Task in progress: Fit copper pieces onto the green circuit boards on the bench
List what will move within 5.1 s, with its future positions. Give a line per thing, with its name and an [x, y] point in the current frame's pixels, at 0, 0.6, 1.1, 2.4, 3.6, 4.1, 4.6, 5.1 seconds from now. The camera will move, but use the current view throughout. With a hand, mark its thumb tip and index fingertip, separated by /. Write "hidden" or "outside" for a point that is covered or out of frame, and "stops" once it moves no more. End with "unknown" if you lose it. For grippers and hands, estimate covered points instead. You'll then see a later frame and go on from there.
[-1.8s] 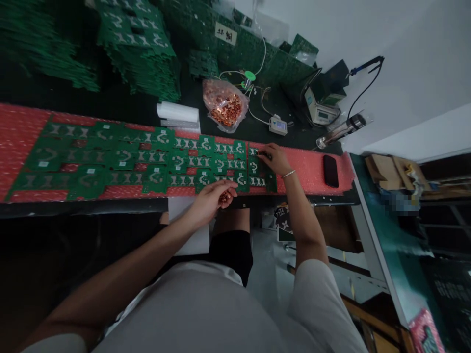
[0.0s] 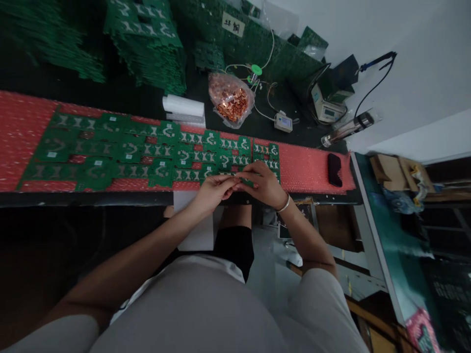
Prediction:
handful of small copper pieces: [227, 191] [227, 191] [227, 192] hidden [210, 187] [205, 181] [206, 185] [204, 190]
left hand: [240, 181]/[239, 186] [238, 179]/[241, 182] [237, 180]/[241, 183] [233, 176]/[234, 170] [220, 177]/[221, 175] [211, 166]/[215, 172] [214, 169]/[214, 180] [216, 175]/[214, 177]
right hand: [236, 187]/[233, 179] [255, 150]/[256, 147] [255, 149]/[254, 147] [230, 182]/[228, 183] [234, 147]/[233, 147] [227, 157]/[223, 153] [216, 174]/[214, 174] [214, 182]/[216, 178]

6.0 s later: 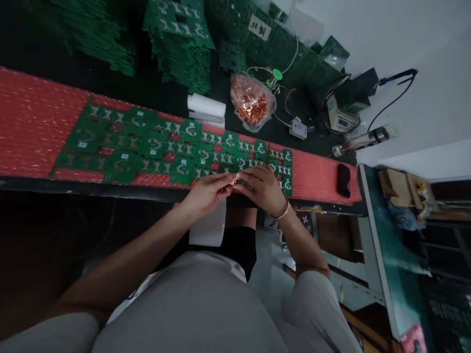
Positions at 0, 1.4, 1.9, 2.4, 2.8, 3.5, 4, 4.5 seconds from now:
handful of small copper pieces: [222, 190] hidden hidden hidden [219, 189] [214, 187] [207, 181] [206, 184]
left hand: [236, 180]/[235, 177] [230, 178]/[229, 173] [225, 172]/[223, 167] [234, 179]/[231, 179] [228, 175]/[230, 176] [222, 175]/[227, 175] [210, 167]/[222, 167] [212, 170]/[218, 171]
right hand: [235, 185]/[236, 179] [248, 149]/[244, 146] [247, 153]/[242, 148] [231, 174]/[226, 173] [234, 170]/[232, 165] [241, 148]/[237, 143] [243, 154]/[235, 147] [221, 178]/[220, 181]

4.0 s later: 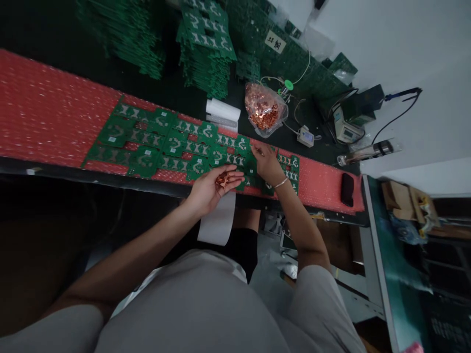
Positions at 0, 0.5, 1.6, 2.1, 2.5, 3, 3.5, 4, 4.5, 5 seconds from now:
handful of small copper pieces: [222, 179] [222, 182] [210, 183] hidden hidden hidden hidden hidden hidden hidden
left hand: [227, 167]/[236, 168] [229, 169]/[233, 171] [220, 166]/[219, 170] [216, 167]/[217, 166] [215, 169]/[218, 164] [214, 169]/[216, 163] [213, 169]/[214, 166] [212, 173]/[212, 182] [214, 170]/[217, 178] [216, 170]/[219, 177]
right hand: [255, 157]/[247, 150] [237, 178]/[235, 180] [223, 172]/[221, 168] [233, 146]/[229, 142] [233, 145]/[229, 143] [234, 147]/[228, 145] [210, 174]/[209, 167] [209, 180]/[209, 175] [232, 155]/[227, 152] [234, 148]/[234, 148]

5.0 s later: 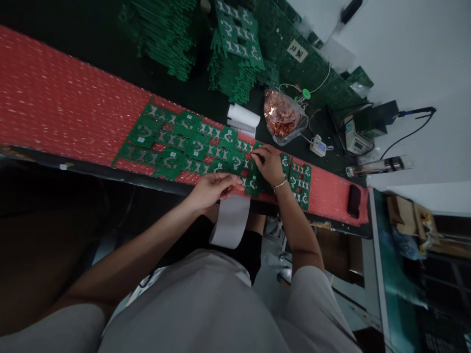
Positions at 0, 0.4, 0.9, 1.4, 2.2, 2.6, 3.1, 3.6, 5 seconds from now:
handful of small copper pieces: hidden hidden hidden hidden [216, 189] [218, 179] [226, 182] stops
left hand: [242, 177]/[242, 183] [241, 175]/[241, 181] [232, 168]/[234, 175] [236, 173]/[235, 179] [231, 174]/[229, 172] [226, 166]/[230, 168] [232, 169]/[237, 170] stops
right hand: [253, 154]/[252, 154] [255, 155]/[254, 158] [254, 174]/[251, 175] [239, 175]/[235, 164] [246, 149]/[242, 145] [246, 150]/[242, 150] [247, 150]/[246, 147] stops

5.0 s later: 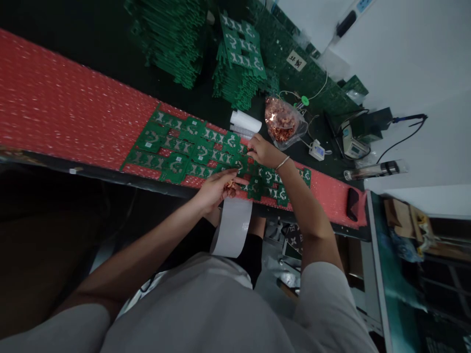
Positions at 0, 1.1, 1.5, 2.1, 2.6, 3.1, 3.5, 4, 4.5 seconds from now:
left hand: [238, 174]/[241, 171] [239, 174]/[242, 170] [238, 174]/[242, 171] [239, 173]/[242, 171] [227, 164]/[239, 169] [230, 170]/[238, 173] [242, 178]/[241, 181] [241, 175]/[239, 181] [241, 173]/[238, 182]
right hand: [248, 154]/[248, 152] [248, 153]/[247, 152] [247, 154]/[247, 152] [247, 153]/[246, 152] [245, 169]/[240, 163] [234, 182]/[233, 181] [243, 176]/[239, 175] [239, 182]/[237, 178] [237, 182]/[238, 178]

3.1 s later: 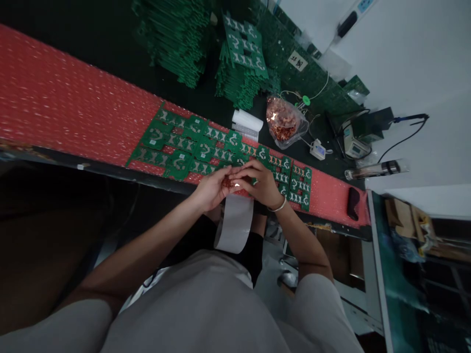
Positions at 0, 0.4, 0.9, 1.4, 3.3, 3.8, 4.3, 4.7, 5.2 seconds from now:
handful of small copper pieces: [231, 183] [233, 184] [235, 184] [234, 185] hidden hidden hidden hidden [203, 176]
left hand: [232, 167]/[240, 170] [244, 175]/[243, 178] [243, 172]/[241, 178] [242, 170]/[240, 179] unknown
right hand: [235, 179]/[235, 178] [245, 173]/[241, 172] [241, 179]/[239, 175] [239, 179]/[239, 175] unknown

